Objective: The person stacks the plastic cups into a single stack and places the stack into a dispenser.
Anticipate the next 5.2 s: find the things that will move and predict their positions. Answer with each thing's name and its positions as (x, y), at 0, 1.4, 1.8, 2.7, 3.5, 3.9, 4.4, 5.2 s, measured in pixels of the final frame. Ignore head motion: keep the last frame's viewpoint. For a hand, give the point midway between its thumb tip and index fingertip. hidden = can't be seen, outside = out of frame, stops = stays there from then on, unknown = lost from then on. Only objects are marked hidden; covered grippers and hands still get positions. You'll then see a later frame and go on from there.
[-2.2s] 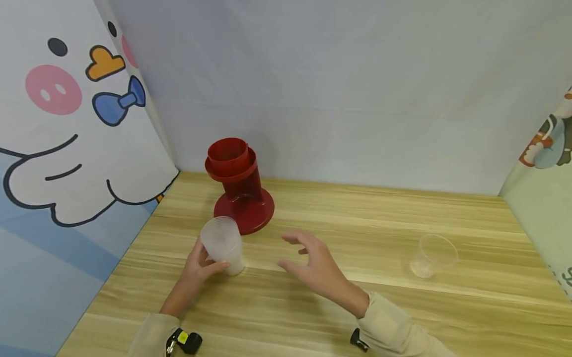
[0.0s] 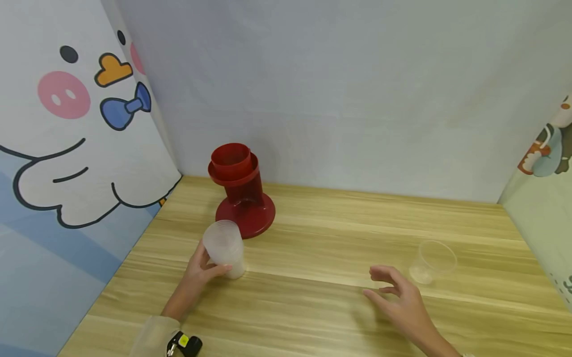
single clear plastic cup: (433, 262) (433, 262) (433, 262) (422, 258) (415, 257) (406, 256) (390, 252) (365, 245)
right hand: (359, 273) (439, 280) (433, 257) (416, 247) (408, 245) (399, 244) (382, 238) (358, 231)

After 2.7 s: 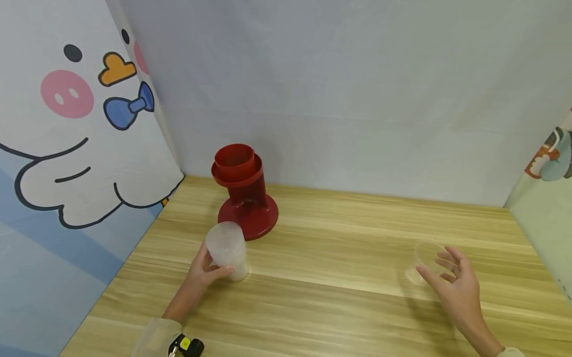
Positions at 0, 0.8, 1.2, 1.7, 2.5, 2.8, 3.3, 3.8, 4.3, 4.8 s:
single clear plastic cup: (428, 263) (422, 262) (413, 261) (396, 257) (371, 249) (365, 247) (350, 246) (336, 243) (324, 241) (311, 238)
right hand: (421, 251) (414, 249) (404, 248) (387, 242) (363, 235) (356, 234) (342, 234) (330, 232) (318, 229) (306, 227)

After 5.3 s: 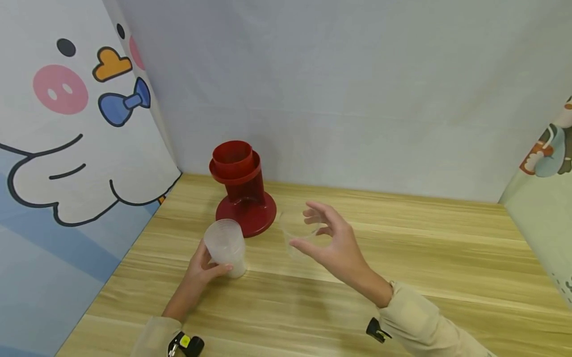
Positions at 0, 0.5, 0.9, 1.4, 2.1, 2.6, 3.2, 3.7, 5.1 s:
single clear plastic cup: (299, 230) (287, 224) (279, 216) (264, 207) (243, 203) (228, 212) (221, 217) (222, 235) hidden
right hand: (294, 219) (284, 214) (275, 206) (262, 198) (240, 195) (226, 204) (219, 211) (221, 222) (231, 230)

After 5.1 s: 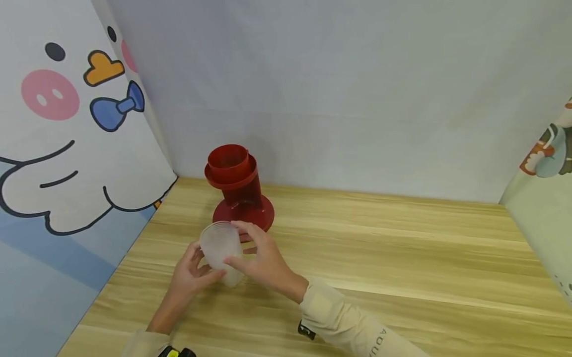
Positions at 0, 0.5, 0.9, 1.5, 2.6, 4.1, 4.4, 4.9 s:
stack of translucent plastic cups: (223, 252) (224, 245) (226, 234) (226, 213) (226, 172) (211, 116) (214, 120) (218, 127)
left hand: (219, 250) (219, 241) (221, 231) (222, 210) (219, 169) (204, 116) (208, 119) (211, 123)
right hand: (228, 237) (229, 229) (231, 221) (233, 200) (232, 154) (218, 101) (223, 104) (228, 111)

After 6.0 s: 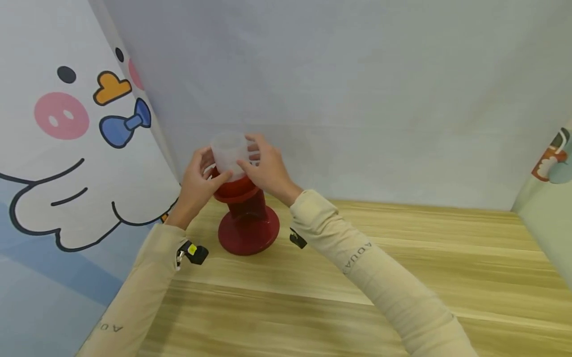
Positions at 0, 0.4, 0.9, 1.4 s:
right hand: (240, 150) (238, 156) (239, 160) (238, 161)

